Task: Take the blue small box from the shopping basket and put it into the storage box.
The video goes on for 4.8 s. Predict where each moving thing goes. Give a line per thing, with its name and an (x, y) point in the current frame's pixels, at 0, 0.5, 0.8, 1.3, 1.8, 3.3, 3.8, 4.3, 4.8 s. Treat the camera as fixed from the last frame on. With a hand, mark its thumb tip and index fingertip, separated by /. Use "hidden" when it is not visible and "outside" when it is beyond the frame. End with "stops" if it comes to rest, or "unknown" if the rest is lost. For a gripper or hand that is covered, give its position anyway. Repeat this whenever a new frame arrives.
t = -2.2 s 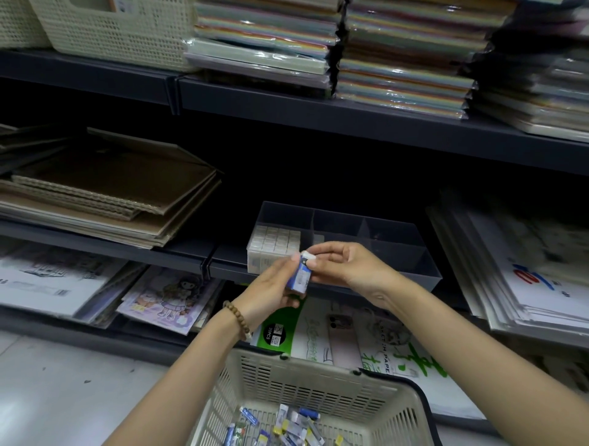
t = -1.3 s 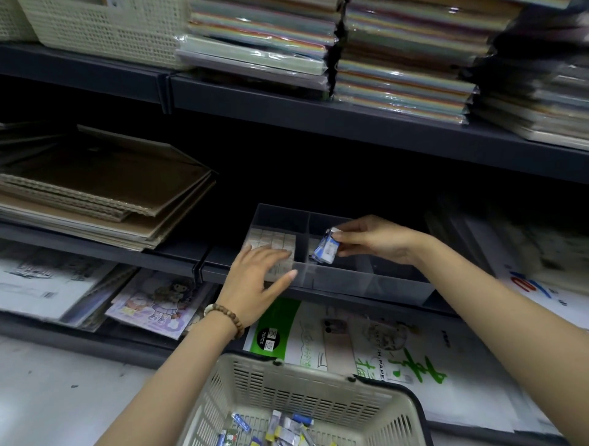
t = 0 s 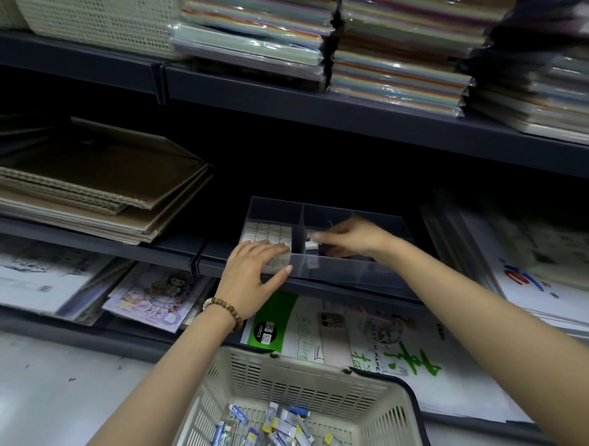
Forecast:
left hand: (290, 265)/(289, 243) (289, 263)/(288, 243) (292, 266)/(289, 244) (289, 269)/(289, 245) (290, 318)/(287, 290) outside outside outside outside
right hand: (309, 239)/(318, 236) (313, 251)/(315, 256) (305, 254)/(316, 255) (307, 248)/(314, 250) (347, 304)/(338, 296) outside outside outside (318, 444)/outside

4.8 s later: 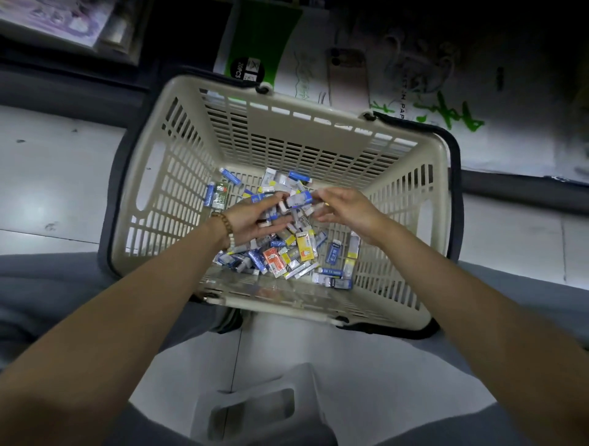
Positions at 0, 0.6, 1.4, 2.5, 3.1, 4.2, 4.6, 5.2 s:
small blue eraser box: (299, 177) (299, 177) (299, 177) (299, 177) (299, 177) (282, 173) (307, 172) (335, 16)
bunch of small blue eraser boxes: (270, 211) (266, 224) (270, 219) (252, 212) (253, 207) (240, 195) (252, 177) outside
small blue eraser box: (299, 199) (324, 216) (323, 221) (324, 215) (291, 192) (251, 195) (267, 180) hidden
left hand: (284, 196)/(291, 200) (280, 205)/(282, 218) (287, 214)/(271, 214) (278, 205)/(258, 208) (274, 186)/(253, 203) (250, 186)/(249, 190) (264, 168)/(261, 175) outside
right hand: (317, 192)/(307, 198) (326, 256)/(329, 248) (323, 255)/(319, 227) (324, 224)/(326, 208) (302, 190)/(303, 189) (285, 167)/(291, 175) (315, 161)/(320, 168) outside

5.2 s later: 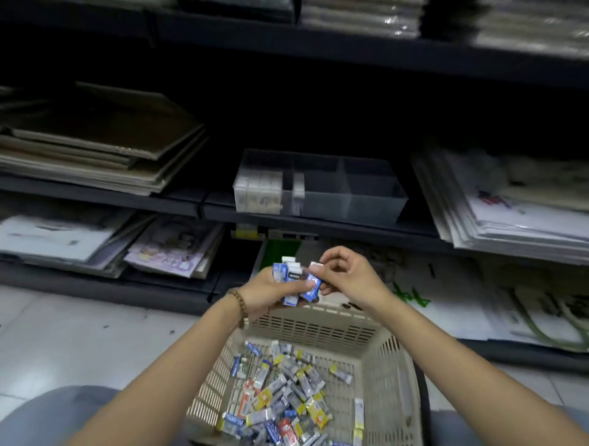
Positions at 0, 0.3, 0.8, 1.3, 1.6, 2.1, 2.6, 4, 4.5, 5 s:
small blue eraser box: (312, 284) (311, 255) (313, 230) (317, 204) (324, 159) (311, 185) (310, 186) (303, 165) stops
bunch of small blue eraser boxes: (288, 278) (283, 248) (282, 224) (286, 193) (260, 184) (250, 186) (258, 192) (280, 198) (287, 199) (287, 196)
left hand: (314, 282)/(317, 280) (308, 238)/(307, 253) (304, 218)/(310, 223) (309, 203)/(315, 198) (280, 177)/(284, 182) (269, 174)/(274, 181) (276, 186)/(281, 190) (281, 179)/(299, 191) (276, 177)/(287, 184) (274, 179)/(273, 173)
right hand: (310, 269)/(318, 265) (317, 245)/(311, 240) (319, 219)/(312, 214) (321, 193)/(314, 183) (329, 152)/(326, 145) (310, 187)/(313, 172) (307, 185)/(315, 185) (288, 188)/(284, 181) (300, 185)/(299, 184) (302, 178)/(295, 178)

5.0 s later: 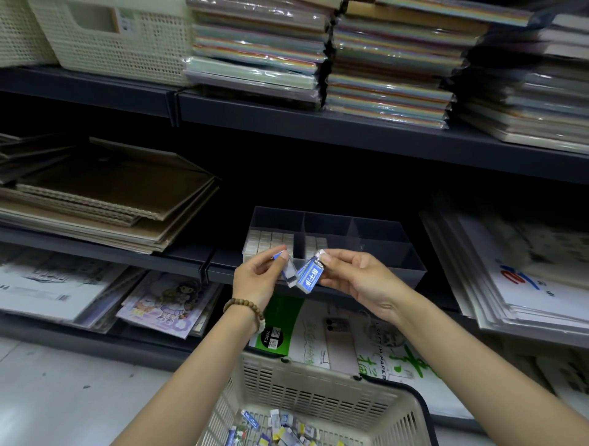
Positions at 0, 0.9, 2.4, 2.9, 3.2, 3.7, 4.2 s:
bunch of small blue eraser boxes: (302, 272) (312, 256) (328, 242) (324, 253) (322, 257) (315, 262) (315, 262)
left hand: (288, 253)/(286, 244) (315, 261)/(309, 249) (314, 274)/(308, 243) (314, 273)/(308, 243) (314, 272)/(308, 243) (309, 275)/(302, 244) (299, 354)/(298, 322)
right hand: (319, 256)/(312, 256) (322, 249)/(311, 245) (325, 241)/(323, 222) (321, 244)/(323, 235) (317, 251)/(327, 251) (317, 256)/(321, 257) (362, 332)/(354, 328)

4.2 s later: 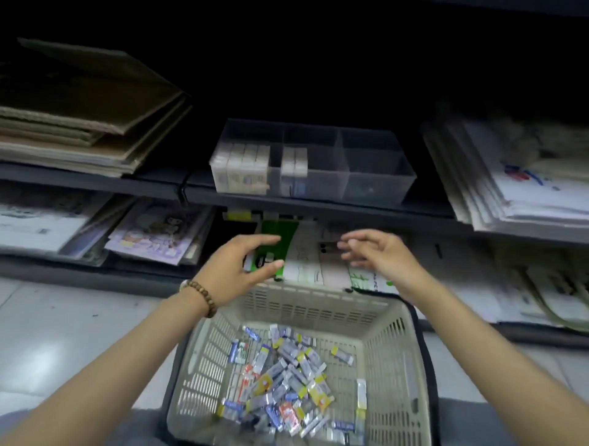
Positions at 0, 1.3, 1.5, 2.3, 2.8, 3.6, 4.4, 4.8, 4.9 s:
handful of small blue-and-white eraser boxes: hidden (298, 386) (266, 373) (234, 372) (219, 366) (194, 361) (217, 370) (216, 375) (200, 364)
left hand: (282, 262)/(283, 235) (295, 372)/(296, 375) (268, 358)/(267, 363) (246, 357)/(235, 375) (225, 347)/(234, 354) (206, 342)/(206, 349) (226, 351)/(236, 358) (226, 362)/(235, 369) (209, 353)/(218, 360)
right hand: (350, 243)/(342, 240) (319, 402)/(316, 400) (346, 445)/(348, 440) (252, 377)/(251, 374) (281, 397)/(280, 400) (252, 410)/(252, 406) (256, 343)/(248, 336) (232, 358)/(229, 346) (238, 348)/(234, 342)

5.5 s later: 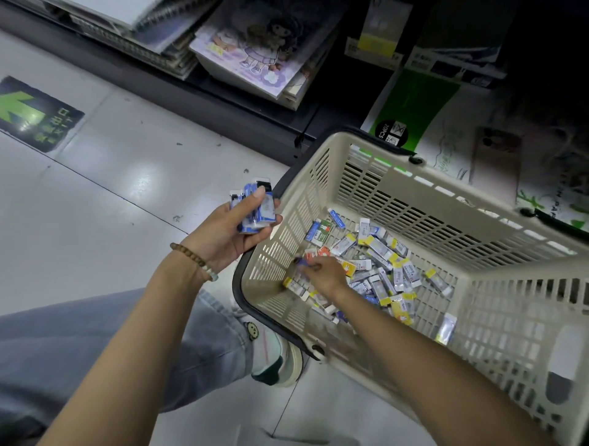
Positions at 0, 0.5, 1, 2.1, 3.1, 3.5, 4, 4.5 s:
handful of small blue-and-white eraser boxes: (254, 207) (266, 191) (315, 186) hidden outside outside hidden outside
small blue eraser box: (336, 219) (337, 217) (399, 202) hidden hidden hidden hidden outside
small blue eraser box: (303, 262) (338, 218) (412, 203) hidden hidden hidden hidden hidden
left hand: (260, 189)/(277, 201) (273, 176)/(289, 189) (346, 165)/(340, 180) unknown
right hand: (299, 265)/(304, 270) (333, 221)/(337, 219) (392, 206)/(399, 162) unknown

